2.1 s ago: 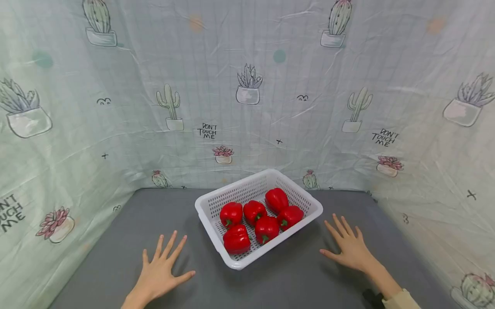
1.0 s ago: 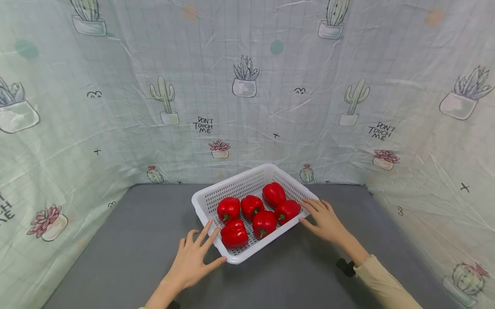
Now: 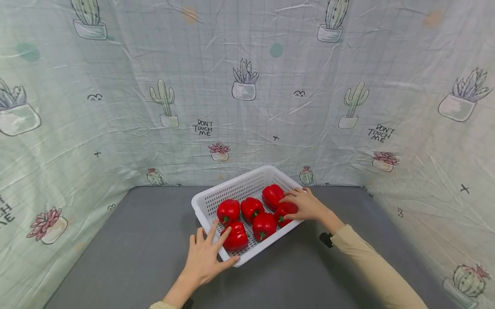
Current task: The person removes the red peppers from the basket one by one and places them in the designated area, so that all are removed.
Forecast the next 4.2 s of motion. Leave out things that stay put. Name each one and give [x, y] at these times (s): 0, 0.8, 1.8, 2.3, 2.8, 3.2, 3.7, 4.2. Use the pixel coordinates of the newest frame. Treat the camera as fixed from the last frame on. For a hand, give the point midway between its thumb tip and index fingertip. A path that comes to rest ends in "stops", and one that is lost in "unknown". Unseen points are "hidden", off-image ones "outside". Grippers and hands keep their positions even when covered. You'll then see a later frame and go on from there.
red bell pepper: [286, 213] [284, 213] [282, 206] [284, 198] [289, 197] [291, 196] [297, 199] [303, 197]
left hand: [233, 242] [232, 242] [230, 241] [215, 222] [208, 201] stops
right hand: [281, 211] [278, 216] [277, 209] [278, 205] [280, 201] [281, 202] [291, 199] [300, 198]

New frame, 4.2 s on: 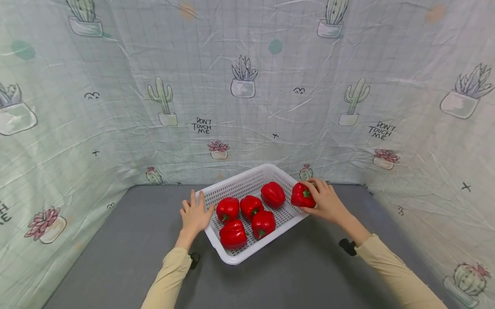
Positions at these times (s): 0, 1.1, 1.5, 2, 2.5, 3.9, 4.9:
red bell pepper: [303, 196] [335, 189] [335, 190] [333, 194] stops
right hand: [300, 197] [330, 189] [331, 190] [328, 194] [325, 196] [315, 187] [277, 193]

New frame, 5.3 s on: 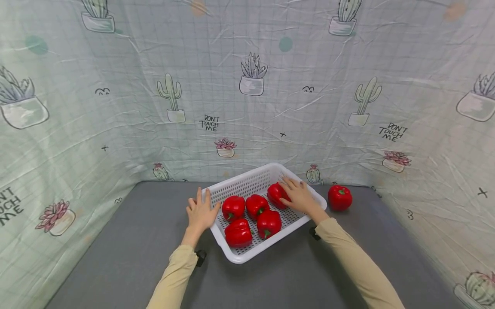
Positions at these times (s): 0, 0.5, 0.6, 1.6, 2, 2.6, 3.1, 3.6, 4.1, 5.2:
red bell pepper: [278, 195] [278, 195] [279, 197] [282, 201] [281, 201] [287, 197] [296, 195] [308, 194] [326, 197] [360, 203]
right hand: [278, 192] [276, 195] [276, 196] [276, 202] [277, 202] [284, 197] [292, 195] [305, 196] [325, 199] [361, 205]

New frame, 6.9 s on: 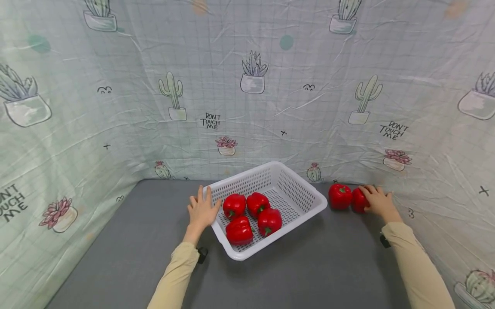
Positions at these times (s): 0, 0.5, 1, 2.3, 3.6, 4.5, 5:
right hand: [362, 199] [362, 199] [356, 196] [291, 207] [262, 220] [258, 223] [261, 217]

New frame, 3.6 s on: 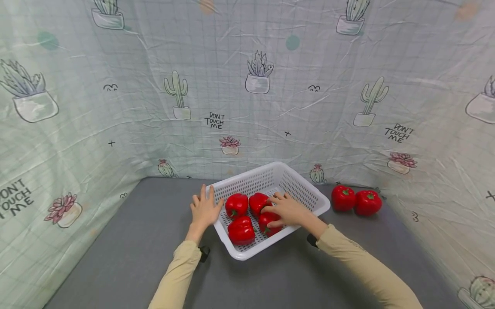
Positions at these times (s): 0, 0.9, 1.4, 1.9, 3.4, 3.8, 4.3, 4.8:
red bell pepper: [270, 223] [267, 221] [268, 218] [275, 210] [318, 206] [330, 209] [341, 211] [349, 212]
right hand: [264, 220] [260, 223] [263, 218] [271, 209] [317, 208] [331, 210] [342, 210] [349, 210]

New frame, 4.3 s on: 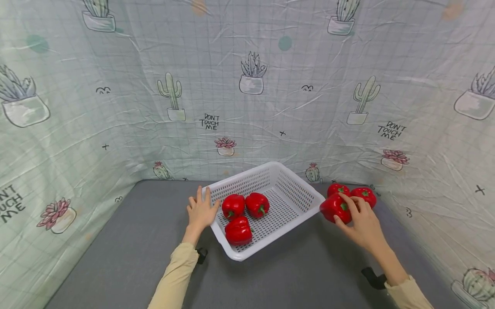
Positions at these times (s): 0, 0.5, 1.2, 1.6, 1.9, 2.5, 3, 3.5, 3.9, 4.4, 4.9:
red bell pepper: [336, 209] [345, 210] [344, 210] [342, 211] [343, 211] [343, 215] [352, 240] [350, 228] [349, 226] [347, 219] [347, 215]
right hand: [338, 208] [344, 207] [344, 207] [341, 208] [342, 208] [343, 207] [341, 215] [344, 231] [346, 230] [344, 219] [342, 215]

